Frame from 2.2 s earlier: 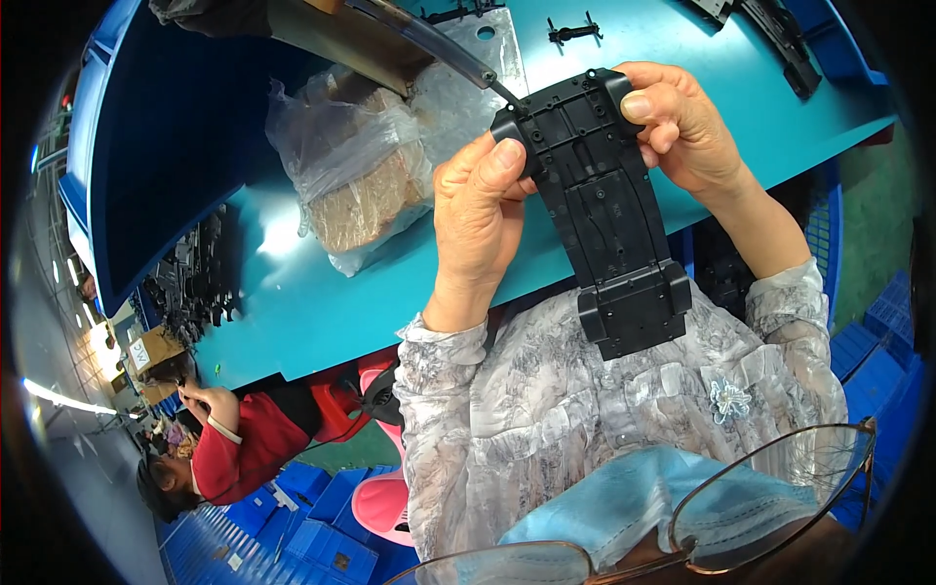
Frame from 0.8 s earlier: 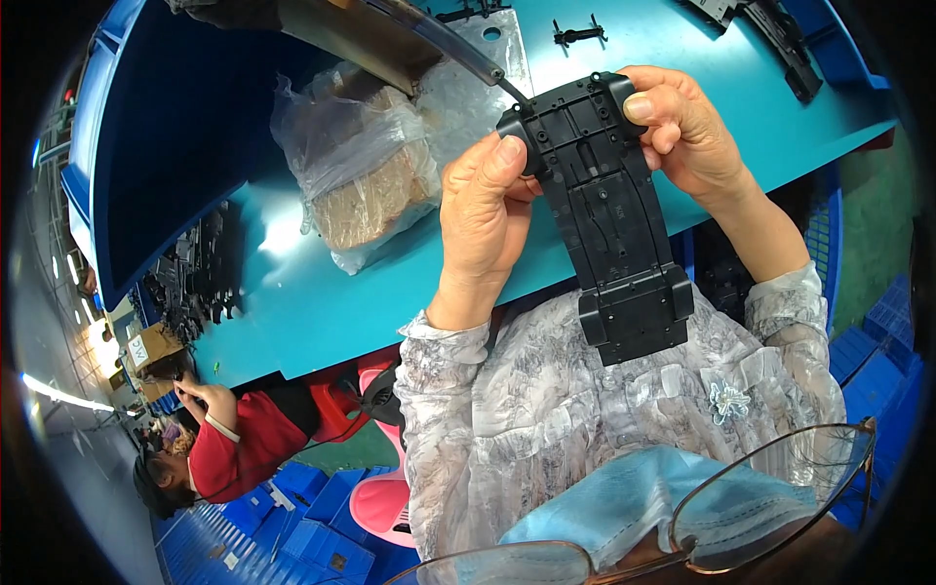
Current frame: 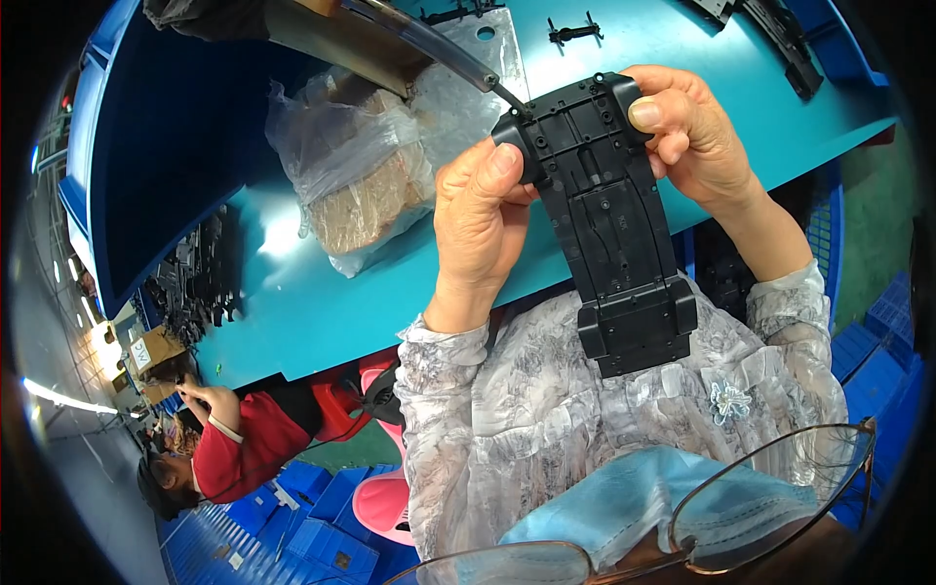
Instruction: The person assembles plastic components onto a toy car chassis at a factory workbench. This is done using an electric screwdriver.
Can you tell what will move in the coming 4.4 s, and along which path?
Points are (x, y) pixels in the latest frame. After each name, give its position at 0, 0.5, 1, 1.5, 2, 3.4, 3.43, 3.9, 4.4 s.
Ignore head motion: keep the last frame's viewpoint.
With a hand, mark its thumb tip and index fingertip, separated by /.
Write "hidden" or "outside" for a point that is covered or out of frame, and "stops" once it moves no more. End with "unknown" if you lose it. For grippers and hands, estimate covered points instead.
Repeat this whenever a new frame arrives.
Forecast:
black plastic toy car chassis: (605, 222) (607, 222) (604, 213) (605, 200) (617, 190) (620, 190) (620, 190) (624, 191) (627, 195)
left hand: (504, 148)/(524, 165) (497, 154)/(527, 148) (491, 141)/(521, 130) (494, 117)/(504, 111) (463, 96)/(500, 100) (479, 106)/(493, 95) (479, 106)/(493, 95) (453, 98)/(493, 93) (452, 99)/(498, 96)
right hand: (640, 106)/(615, 116) (642, 102)/(620, 115) (619, 84)/(618, 106) (597, 51)/(604, 73) (593, 42)/(589, 51) (606, 28)/(593, 36) (606, 28)/(593, 36) (609, 30)/(595, 35) (613, 34)/(605, 38)

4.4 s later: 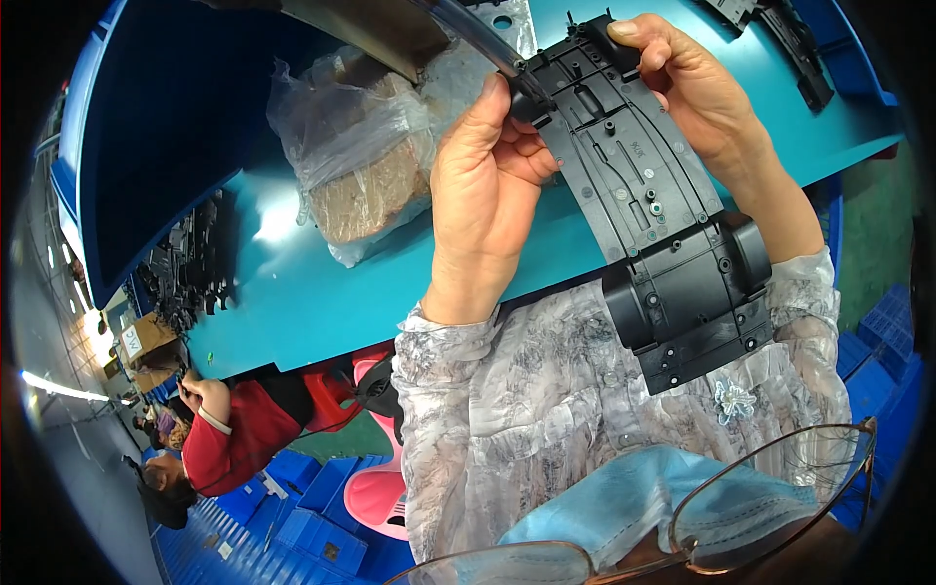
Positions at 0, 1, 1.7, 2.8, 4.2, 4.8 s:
black plastic toy car chassis: (645, 195) (645, 199) (621, 200) (596, 224) hidden hidden
left hand: (472, 85)/(520, 84) (500, 94)/(525, 85) (490, 117)/(528, 115) (491, 180)/(518, 174) (261, 286)/(270, 262) (346, 263)/(372, 235)
right hand: (637, 31)/(629, 34) (646, 33)/(633, 34) (615, 61)/(613, 82) (593, 114)/(582, 128) (662, 83)/(650, 65) (782, 8)/(787, 5)

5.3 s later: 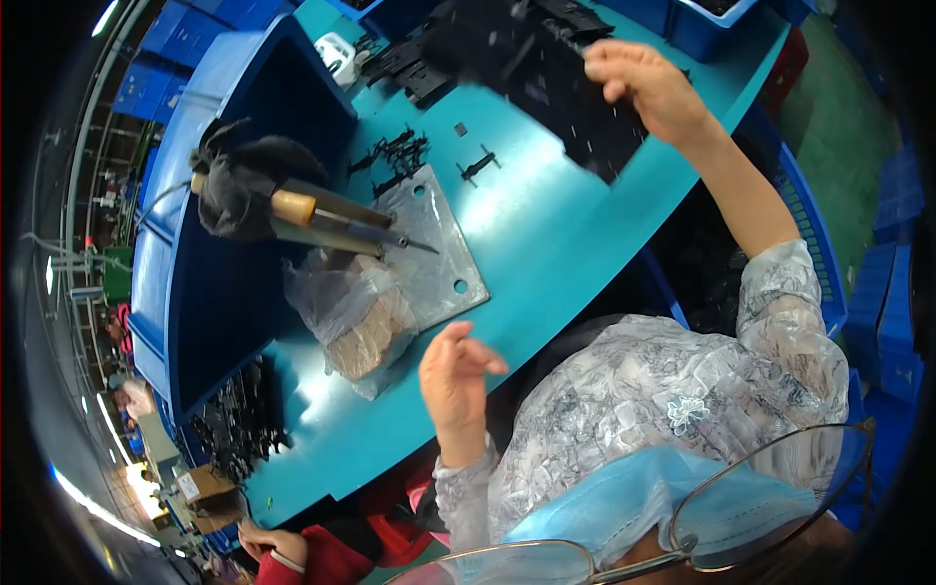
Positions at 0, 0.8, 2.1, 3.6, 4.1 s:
black plastic toy car chassis: (538, 76) (490, 327) (511, 321) (503, 321) (503, 319)
small black plastic steering linkage: (477, 165) (480, 164) (492, 268) stops
left hand: (443, 344)/(466, 325) (456, 309)/(446, 288) (509, 288)/(493, 261) (516, 292)/(499, 262) (495, 282)/(495, 262)
right hand: (605, 67)/(591, 68) (507, 155)/(491, 143) (517, 253)/(492, 251) (510, 272)/(487, 254) (505, 269)/(486, 256)

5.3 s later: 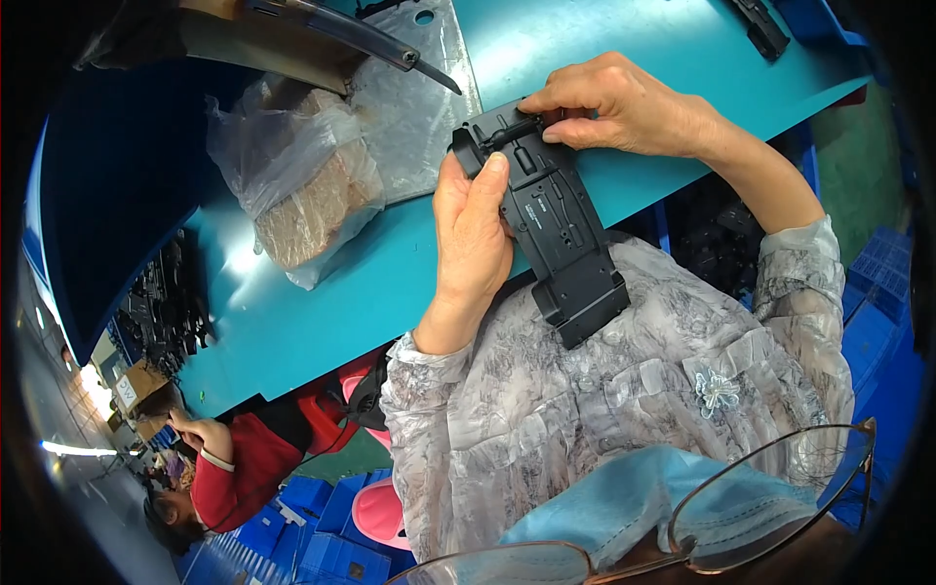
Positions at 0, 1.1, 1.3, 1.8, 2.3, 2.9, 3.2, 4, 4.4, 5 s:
black plastic toy car chassis: (548, 219) (615, 186) (616, 190) (574, 190) (547, 232) (527, 235) stops
left hand: (500, 158)/(511, 137) (571, 158)/(547, 113) (532, 151)/(496, 113) (465, 162)/(491, 156) (421, 170)/(436, 164) (394, 173)/(406, 160) stops
right hand: (557, 139)/(530, 109) (569, 163)/(554, 123) (586, 110)/(558, 120) (552, 92)/(528, 132) (527, 95)/(529, 114) (512, 91)/(511, 111) (513, 90)/(503, 108) (519, 93)/(491, 104) (521, 94)/(493, 106) (517, 97)/(497, 110)

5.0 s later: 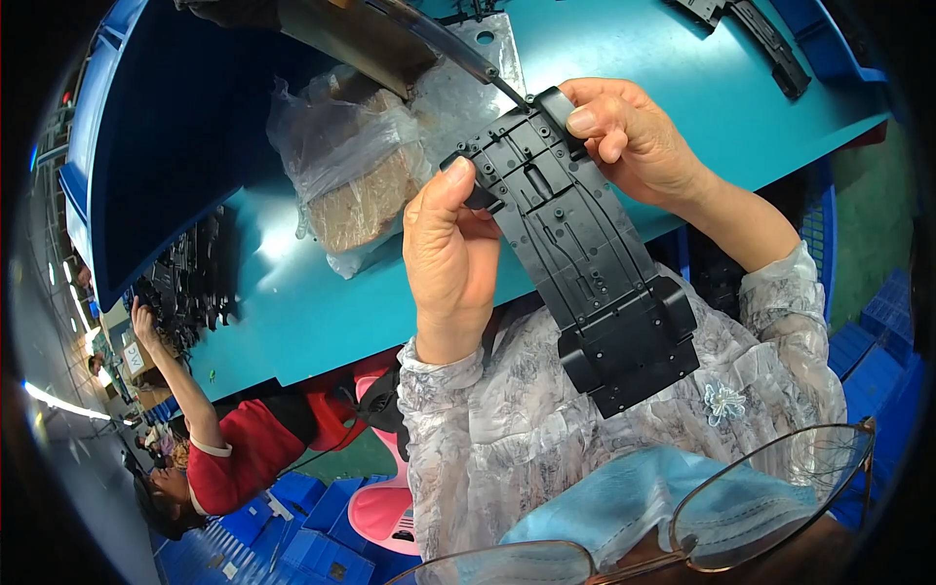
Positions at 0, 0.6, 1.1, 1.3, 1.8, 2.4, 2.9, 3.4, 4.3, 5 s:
black plastic toy car chassis: (573, 244) (562, 248) (569, 247) (572, 248) (563, 246) (550, 212) (549, 206) (550, 207) (550, 212) (557, 206)
left hand: (460, 173)/(469, 161) (450, 161)/(461, 152) (455, 173)/(470, 159) (459, 176)/(473, 161) (463, 168)/(473, 157) (438, 129)/(444, 120) (426, 126)/(434, 111) unknown
right hand: (573, 120)/(554, 129) (573, 118)/(572, 124) (580, 125)/(557, 134) (580, 121)/(561, 135) (568, 106)/(565, 127) (548, 75)/(561, 90) (544, 63)/(560, 86) (546, 63)/(555, 85) (551, 65)/(546, 85) (563, 61)/(558, 85)

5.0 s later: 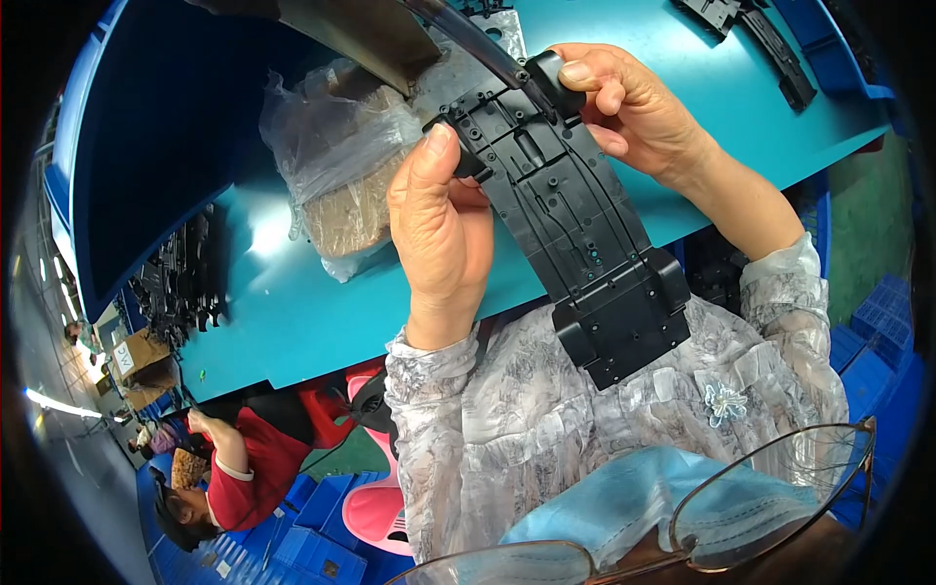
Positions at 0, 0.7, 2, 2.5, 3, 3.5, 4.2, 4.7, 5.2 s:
black plastic toy car chassis: (567, 216) (583, 216) (625, 223) (626, 225) (628, 229) (624, 223) stops
left hand: (430, 142)/(457, 124) (467, 141)/(490, 129) (506, 142)/(538, 131) (512, 143)/(545, 130) (506, 143)/(548, 133) (512, 140)/(556, 146) (510, 142)/(542, 138) stops
right hand: (579, 68)/(571, 92) (570, 77)/(566, 95) (644, 90)/(618, 110) (646, 91)/(647, 124) (653, 99)/(647, 125) (647, 100)/(624, 118) (636, 99)/(596, 109) (634, 102)/(596, 113) (640, 103)/(602, 114)

